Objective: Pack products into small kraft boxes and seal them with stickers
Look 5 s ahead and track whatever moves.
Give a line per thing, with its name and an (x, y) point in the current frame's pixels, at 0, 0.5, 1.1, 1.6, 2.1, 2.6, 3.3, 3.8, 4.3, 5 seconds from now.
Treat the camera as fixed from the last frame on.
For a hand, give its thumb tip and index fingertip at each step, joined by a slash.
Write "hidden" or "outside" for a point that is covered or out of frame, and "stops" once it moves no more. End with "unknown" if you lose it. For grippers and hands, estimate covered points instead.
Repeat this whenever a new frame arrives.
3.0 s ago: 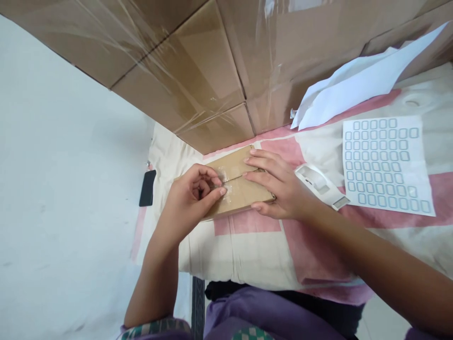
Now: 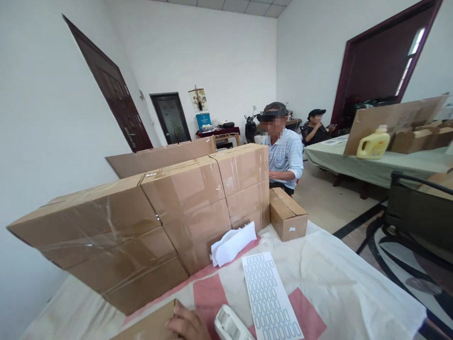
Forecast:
closed kraft box: (150, 328) (133, 337) outside outside outside outside outside outside outside outside
sheet of blue-bordered stickers: (269, 295) (269, 295) (263, 298) (249, 264) (238, 270) (265, 258) (247, 253) (256, 286) stops
small label sticker: hidden hidden hidden hidden hidden hidden (240, 270) (239, 272) (223, 301) outside
right hand: outside outside/(156, 328) (246, 316)/(256, 277) (242, 293)/(255, 260) (249, 275)/(249, 277) (249, 278)/(251, 282) (251, 281)/(250, 285) (258, 279)/(262, 262) (229, 302)/(226, 302) outside

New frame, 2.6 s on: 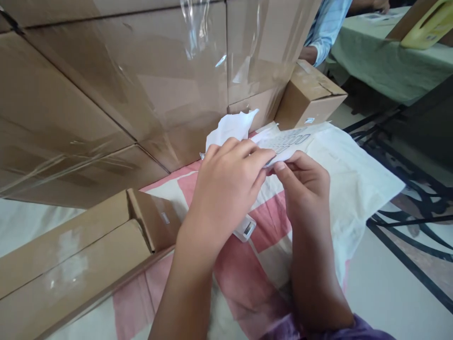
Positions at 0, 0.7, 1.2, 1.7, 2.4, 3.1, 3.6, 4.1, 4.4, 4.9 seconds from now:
closed kraft box: (85, 263) (85, 263) (85, 263) (85, 263) (106, 268) (99, 274) (94, 279) (93, 281) (96, 279) (99, 273)
sheet of blue-bordered stickers: (287, 144) (256, 141) (257, 178) stops
small label sticker: hidden (259, 152) (251, 159) (227, 191) (167, 248) stops
left hand: (266, 164)/(273, 161) (255, 152)/(253, 162) (248, 160)/(250, 163) (103, 213)/(93, 187) (112, 248)/(116, 224) (111, 248)/(115, 223) (111, 247)/(115, 222) (110, 246)/(115, 222) (109, 244)/(116, 222) (113, 242)/(121, 221)
right hand: (272, 163)/(272, 168) (275, 166)/(272, 172) (272, 168)/(280, 150) (239, 191)/(233, 192) (183, 243)/(173, 245) (177, 249)/(166, 252) (181, 245)/(170, 248) (174, 250)/(167, 253) (173, 252)/(170, 257) (173, 254)/(171, 256)

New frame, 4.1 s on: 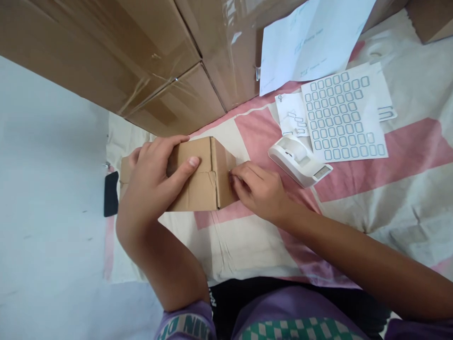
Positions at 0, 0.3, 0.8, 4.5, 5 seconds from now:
closed kraft box: (187, 176) (188, 175) (188, 172) outside outside
open kraft box with flaps: hidden hidden hidden (83, 103) (102, 159)
right hand: (238, 176)/(231, 178) (237, 178)/(233, 182) (237, 179)/(234, 181) (94, 134)/(102, 136) unknown

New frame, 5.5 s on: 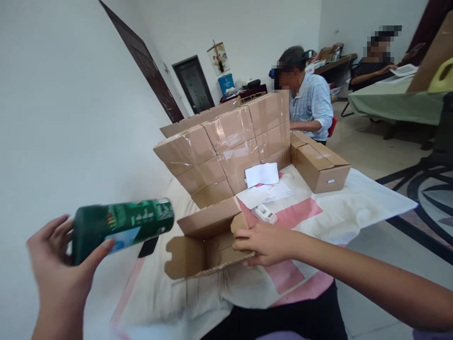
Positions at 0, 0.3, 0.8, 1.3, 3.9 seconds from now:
green canister bottle: (124, 229) (191, 243) (228, 245) (219, 262) (201, 259)
open kraft box with flaps: (210, 244) (224, 253) (209, 260) (208, 266) (197, 264)
left hand: (119, 235)/(70, 209) (195, 256)/(190, 222) (221, 256)/(237, 244) (227, 256)/(237, 256) (177, 274)/(181, 265)
right hand: (245, 263)/(236, 251) (250, 257)/(243, 239) (249, 252)/(241, 245) (251, 252)/(242, 247) (216, 268)/(214, 225)

